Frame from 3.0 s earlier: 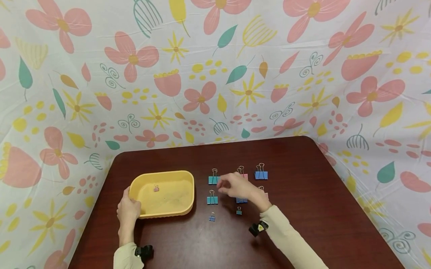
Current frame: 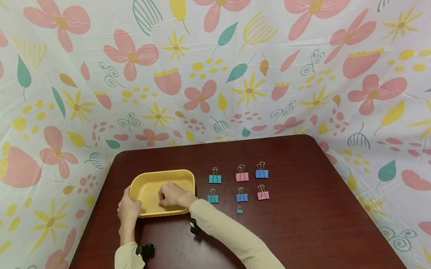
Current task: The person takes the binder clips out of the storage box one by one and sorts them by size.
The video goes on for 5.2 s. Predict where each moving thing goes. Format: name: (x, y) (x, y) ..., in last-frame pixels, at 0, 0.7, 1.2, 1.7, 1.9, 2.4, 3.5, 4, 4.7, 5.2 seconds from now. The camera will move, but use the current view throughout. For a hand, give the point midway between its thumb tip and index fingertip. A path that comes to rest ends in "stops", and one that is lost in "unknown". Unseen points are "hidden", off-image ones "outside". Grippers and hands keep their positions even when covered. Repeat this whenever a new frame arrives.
small pink binder clip: hidden (160, 199) (164, 198) (169, 198) (170, 197) (179, 191) (204, 189) (212, 193) (230, 198) (242, 198)
right hand: (169, 204) (166, 199) (170, 196) (174, 195) (176, 193) (185, 188) (211, 185) (219, 189) (237, 194) (249, 195)

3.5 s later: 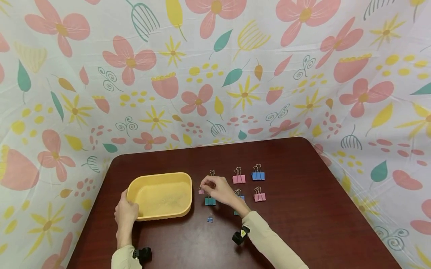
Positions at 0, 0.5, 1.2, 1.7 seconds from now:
small pink binder clip: (201, 191) (209, 195) (227, 200) (239, 200)
right hand: (208, 187) (216, 191) (233, 196) (246, 196)

